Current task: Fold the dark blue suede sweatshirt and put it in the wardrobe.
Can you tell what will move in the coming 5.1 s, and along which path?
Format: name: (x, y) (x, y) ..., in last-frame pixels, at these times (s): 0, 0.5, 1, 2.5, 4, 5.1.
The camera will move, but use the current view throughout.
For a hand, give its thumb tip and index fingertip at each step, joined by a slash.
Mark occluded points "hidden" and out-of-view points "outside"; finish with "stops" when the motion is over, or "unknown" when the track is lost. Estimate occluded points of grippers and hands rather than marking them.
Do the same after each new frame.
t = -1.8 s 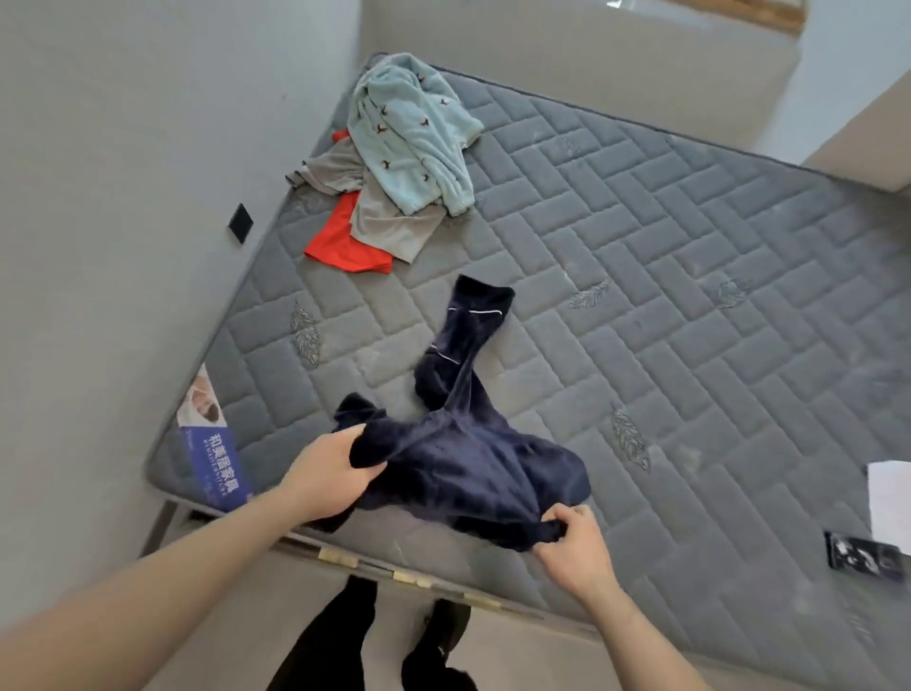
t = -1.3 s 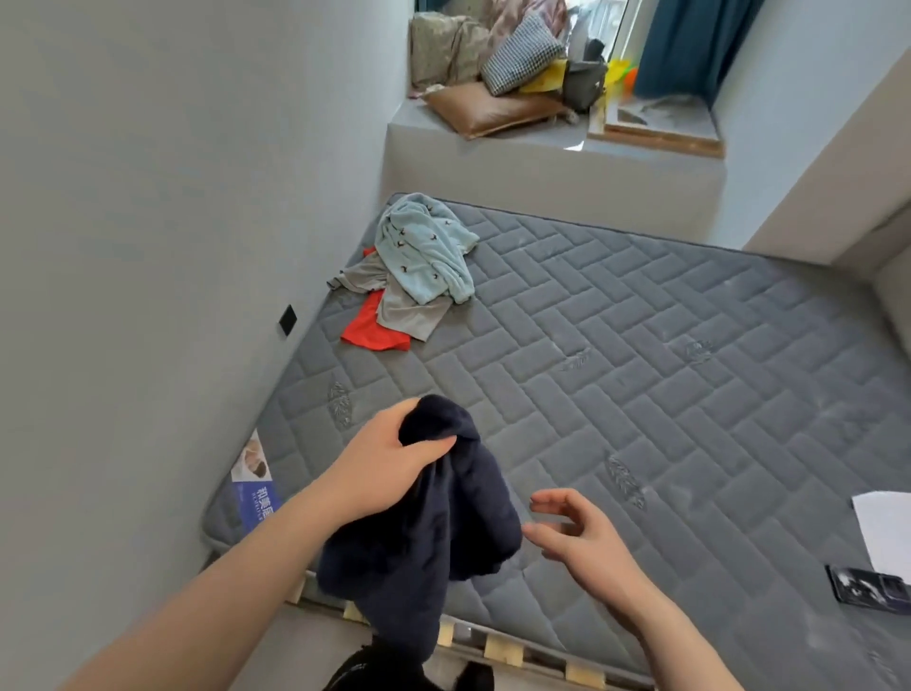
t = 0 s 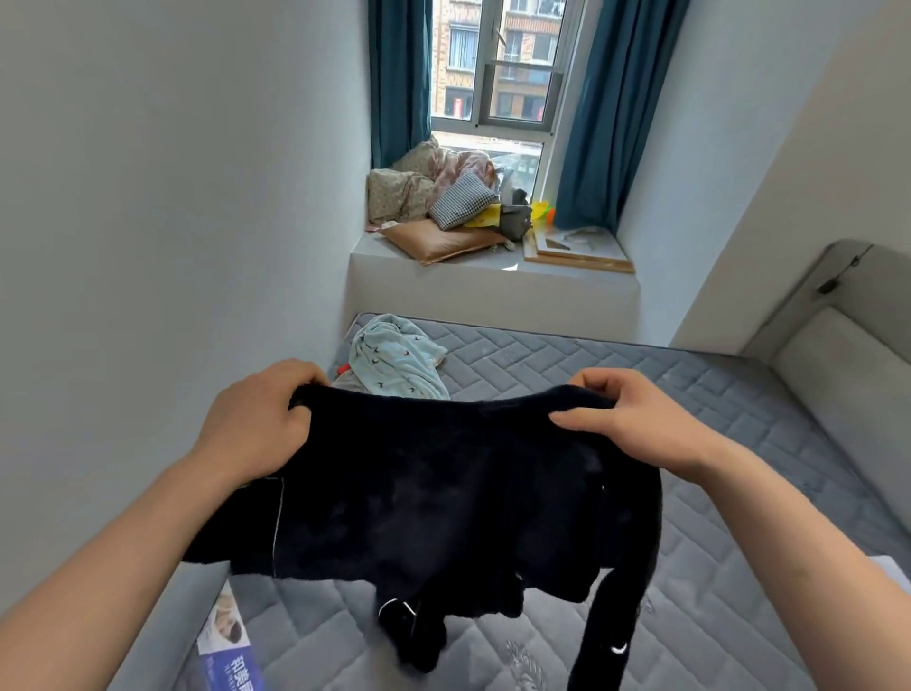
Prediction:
dark blue suede sweatshirt: (441, 499) (466, 543) (496, 579) (418, 485) (437, 556) (504, 541)
left hand: (296, 415)/(330, 390) (301, 440)/(329, 419) (361, 497)/(383, 466) (394, 339)/(402, 351) (517, 445)/(521, 468) (397, 387)/(376, 406)
right hand: (549, 415)/(568, 419) (597, 488)/(602, 491) (598, 492)/(580, 491) (496, 553)/(480, 544) (533, 609)/(540, 604) (796, 499)/(791, 498)

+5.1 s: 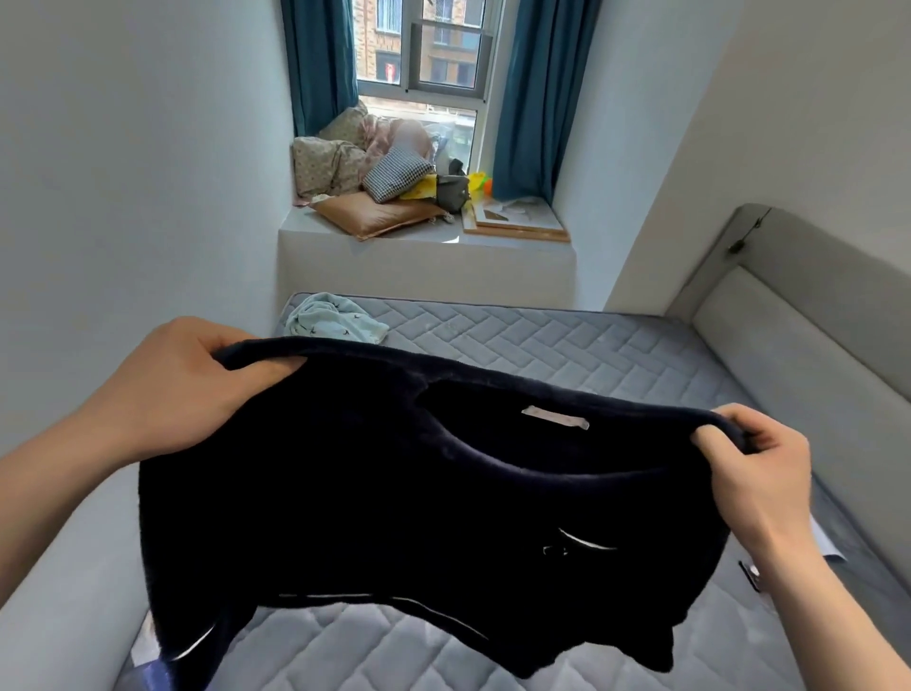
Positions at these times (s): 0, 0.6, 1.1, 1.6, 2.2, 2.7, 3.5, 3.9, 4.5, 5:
dark blue suede sweatshirt: (434, 506) (469, 509) (445, 506) (449, 542) (445, 549) (444, 554) (441, 550) (449, 535) (445, 537) (451, 532)
left hand: (301, 357)/(282, 380) (373, 425)/(331, 444) (360, 440)/(348, 432) (405, 595)/(371, 586) (351, 642)/(342, 648) (390, 636)/(360, 643) (461, 615)/(456, 582) (466, 612)/(451, 589) (467, 588)/(459, 581) (464, 591)/(458, 586)
right hand: (696, 434)/(691, 433) (572, 398)/(592, 406) (486, 432)/(494, 419) (516, 592)/(521, 583) (535, 614)/(549, 603) (559, 646)/(557, 646) (571, 549)/(577, 562) (595, 513)/(611, 516) (574, 494)/(590, 516) (566, 463)/(580, 458)

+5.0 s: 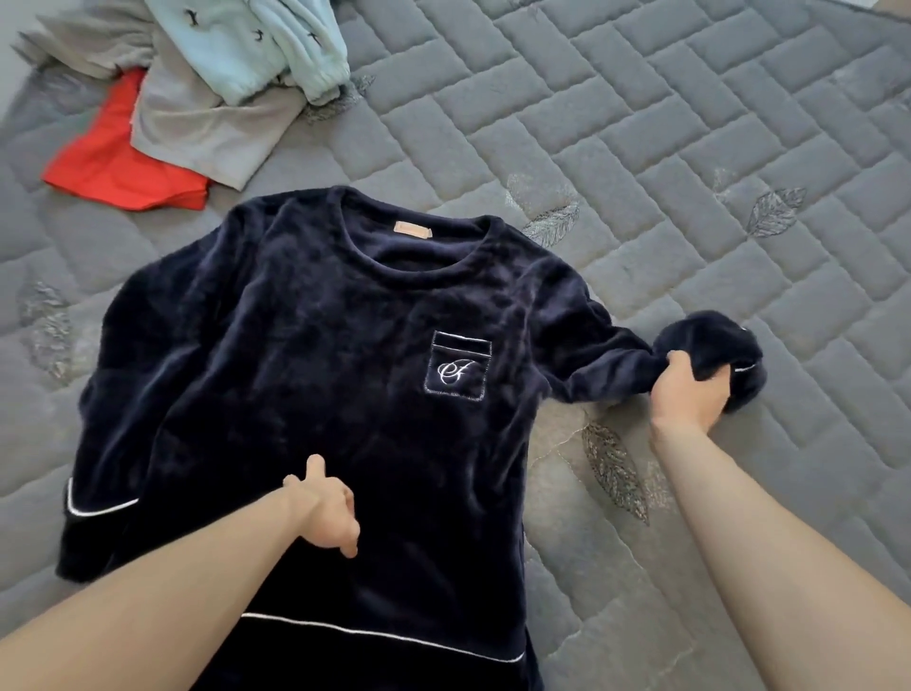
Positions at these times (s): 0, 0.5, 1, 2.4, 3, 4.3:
dark blue suede sweatshirt: (356, 442) (345, 444) (342, 429) (260, 403) (255, 383) (231, 428)
left hand: (361, 548)/(353, 534) (120, 446)/(48, 449) outside (60, 192)/(61, 183) outside (58, 558)/(43, 547)
right hand: (671, 355)/(707, 347) (498, 326)/(513, 315) (501, 312)/(519, 283) (410, 488)/(409, 486) (5, 490)/(33, 475) (73, 676)/(67, 651)

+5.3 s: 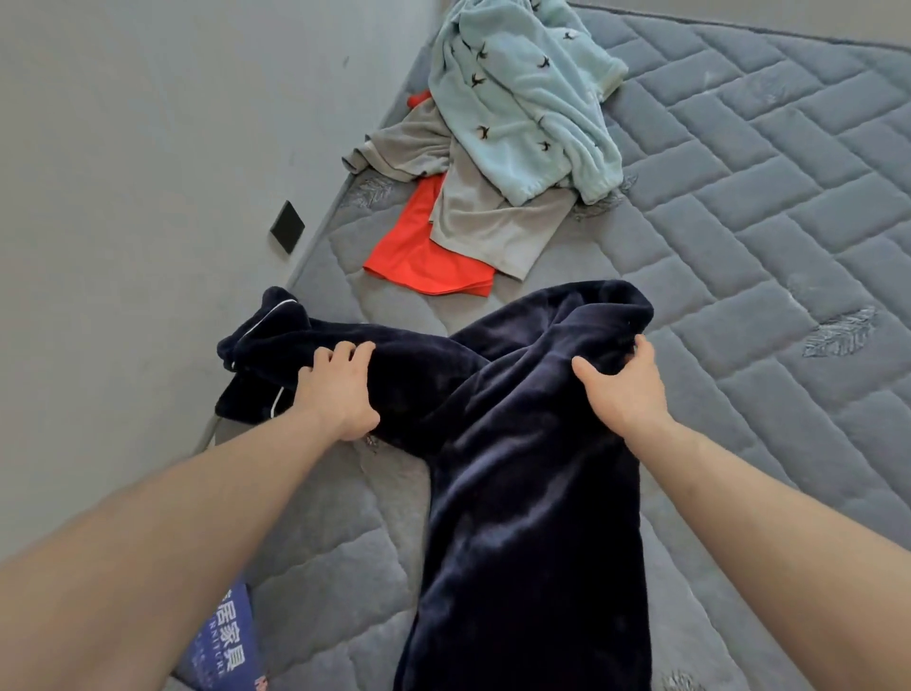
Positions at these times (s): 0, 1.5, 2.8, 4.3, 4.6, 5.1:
dark blue suede sweatshirt: (527, 477) (504, 445) (529, 456) (536, 542) (544, 547) (541, 476)
left hand: (367, 413)/(366, 345) (317, 317)/(268, 318) (453, 359)/(450, 360) outside outside (451, 518)/(443, 528)
right hand: (573, 360)/(634, 335) (479, 411)/(506, 344) (589, 337)/(584, 340) outside outside (653, 548)/(650, 528)

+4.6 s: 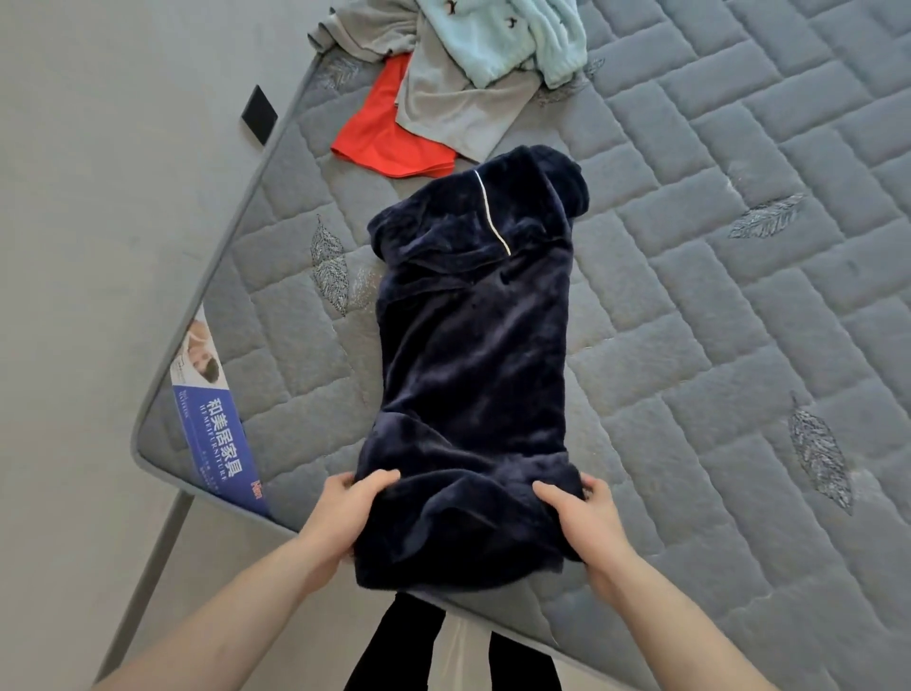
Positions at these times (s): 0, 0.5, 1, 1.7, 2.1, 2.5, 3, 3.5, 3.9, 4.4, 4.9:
dark blue suede sweatshirt: (474, 373) (475, 320) (478, 317) (480, 400) (483, 500) (486, 433) (471, 412) (466, 408) (466, 399) (463, 413) (454, 430)
left hand: (405, 473)/(385, 482) (400, 350)/(396, 365) (430, 390)/(406, 391) (413, 488)/(410, 487) (413, 589)/(368, 565) (393, 416)/(406, 399) (460, 439)/(440, 361) (435, 383)/(440, 352) (430, 352)/(431, 349) (437, 367)/(442, 352) (438, 350)/(445, 348)
right hand: (533, 485)/(562, 479) (557, 369)/(563, 363) (534, 407)/(553, 408) (552, 519)/(554, 513) (577, 627)/(610, 594) (596, 421)/(583, 417) (540, 353)/(540, 341) (496, 339)/(518, 319) (519, 320)/(516, 348) (509, 340)/(525, 345) (521, 376)/(526, 390)

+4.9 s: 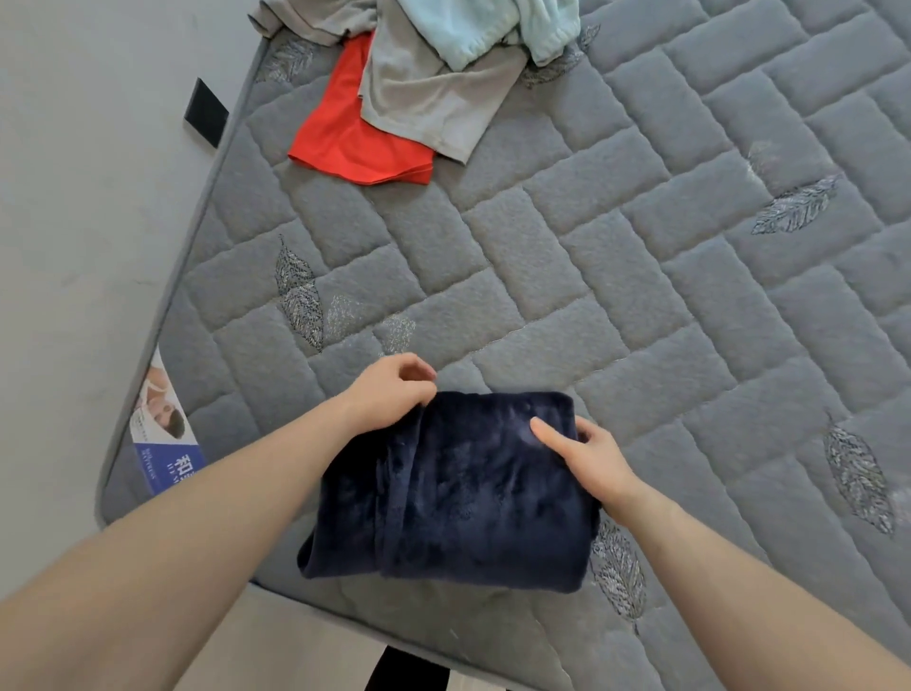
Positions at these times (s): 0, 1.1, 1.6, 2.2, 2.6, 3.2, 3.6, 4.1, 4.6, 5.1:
dark blue suede sweatshirt: (453, 492) outside hidden hidden hidden hidden hidden hidden hidden hidden
left hand: (428, 399)/(436, 392) outside/(495, 520) unknown
right hand: (526, 425)/(532, 435) outside/(804, 633) unknown

